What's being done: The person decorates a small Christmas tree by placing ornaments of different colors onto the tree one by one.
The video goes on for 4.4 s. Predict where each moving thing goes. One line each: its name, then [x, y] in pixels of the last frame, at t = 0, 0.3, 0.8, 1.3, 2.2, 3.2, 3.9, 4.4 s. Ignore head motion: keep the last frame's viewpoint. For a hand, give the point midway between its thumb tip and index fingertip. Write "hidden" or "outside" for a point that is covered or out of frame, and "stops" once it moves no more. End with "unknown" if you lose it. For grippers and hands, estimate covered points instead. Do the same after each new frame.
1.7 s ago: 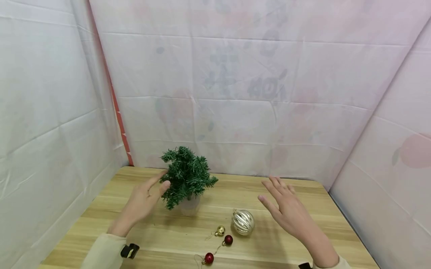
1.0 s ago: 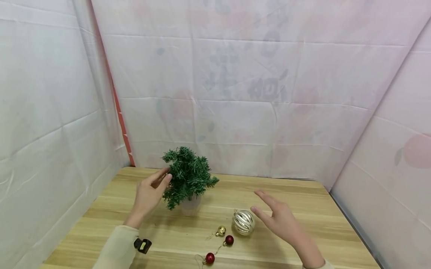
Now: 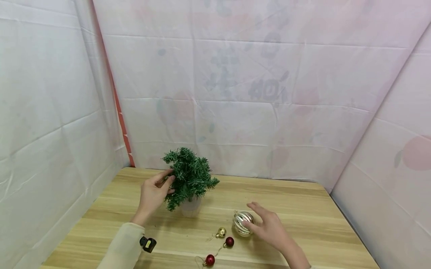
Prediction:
large ribbed champagne bauble: [244, 223] [244, 223] [244, 222] [245, 220] [245, 216] [238, 209] [233, 205] [227, 203]
left hand: [176, 175] [176, 175] [176, 175] [176, 175] [175, 175] [172, 177] [181, 185] [198, 188]
right hand: [249, 216] [246, 219] [245, 220] [247, 220] [246, 216] [241, 209] [236, 206] [231, 204]

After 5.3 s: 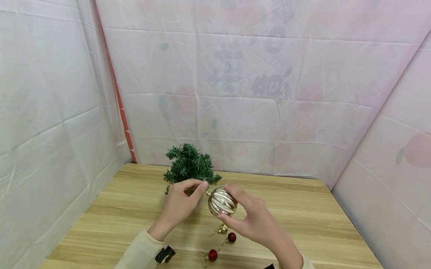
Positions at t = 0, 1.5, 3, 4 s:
large ribbed champagne bauble: [222, 203] [220, 210] [208, 211] [200, 201]
left hand: [212, 187] [216, 187] [213, 187] [202, 177]
right hand: [224, 205] [222, 213] [213, 194] [204, 180]

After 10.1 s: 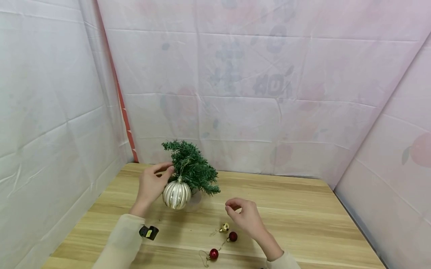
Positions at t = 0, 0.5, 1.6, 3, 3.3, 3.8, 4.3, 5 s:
small gold bauble: [225, 227] [225, 227] [225, 227] [228, 219] [229, 217] [230, 208] [230, 199] [230, 192]
small potted Christmas tree: [192, 173] [208, 170] [213, 167] stops
left hand: [175, 167] [176, 167] [176, 167] [176, 166] [176, 165] [177, 163] [182, 162] [193, 163]
right hand: [230, 210] [234, 207] [238, 217] [237, 221] [237, 219] [238, 210] [238, 202] [239, 194]

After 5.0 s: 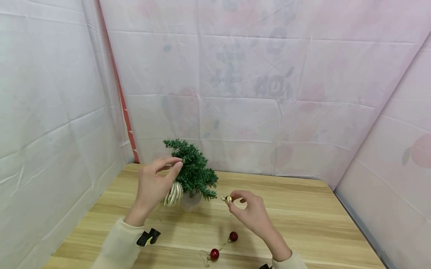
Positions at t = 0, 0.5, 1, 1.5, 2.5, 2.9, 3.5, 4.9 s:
small gold bauble: [229, 200] [227, 195] [226, 192] [225, 191] [225, 188] [224, 189] [222, 191] [214, 196]
left hand: [184, 164] [194, 172] [205, 181] [212, 185] [215, 182] [218, 188] stops
right hand: [232, 203] [232, 199] [231, 196] [230, 193] [230, 191] [228, 193] [227, 194] [219, 192]

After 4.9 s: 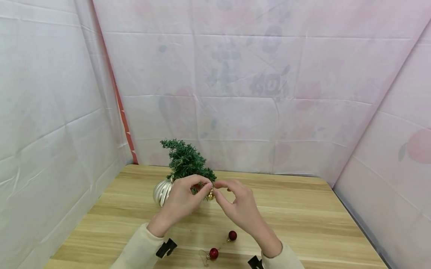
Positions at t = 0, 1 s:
small gold bauble: [211, 196] [205, 181]
left hand: [216, 188] [206, 173]
right hand: [217, 191] [208, 174]

